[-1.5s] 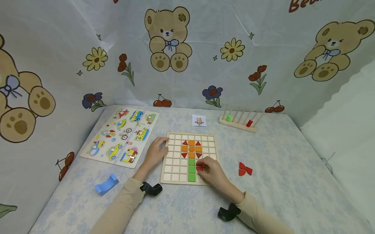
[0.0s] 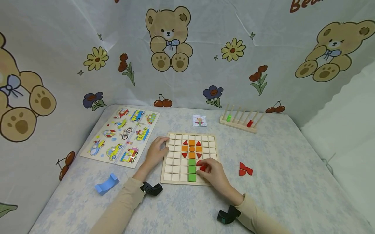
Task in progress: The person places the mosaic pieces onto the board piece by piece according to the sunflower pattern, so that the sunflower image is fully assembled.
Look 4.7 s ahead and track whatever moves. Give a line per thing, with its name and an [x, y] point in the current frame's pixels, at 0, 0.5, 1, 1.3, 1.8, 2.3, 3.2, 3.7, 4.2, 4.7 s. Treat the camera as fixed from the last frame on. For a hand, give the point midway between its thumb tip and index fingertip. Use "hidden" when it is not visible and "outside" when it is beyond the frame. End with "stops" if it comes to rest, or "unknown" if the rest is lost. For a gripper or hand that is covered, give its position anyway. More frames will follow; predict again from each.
red quarter-circle mosaic piece: [243, 166] [243, 166] [243, 166] [242, 166] [240, 165] [226, 162] [177, 162] stops
right hand: [199, 169] [201, 170] [202, 169] [225, 163] [242, 164] [226, 161] [177, 161] [182, 159] [238, 166] [246, 173]

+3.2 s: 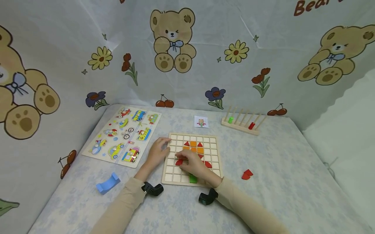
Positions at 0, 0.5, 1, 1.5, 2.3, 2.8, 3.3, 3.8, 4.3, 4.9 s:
red quarter-circle mosaic piece: [249, 173] [249, 173] [249, 173] [248, 173] [239, 172] [233, 168] [206, 160] [185, 161] stops
right hand: [179, 161] [183, 160] [240, 168] [248, 175] [239, 172] [232, 166] [204, 159] [183, 161] [207, 162] [248, 178]

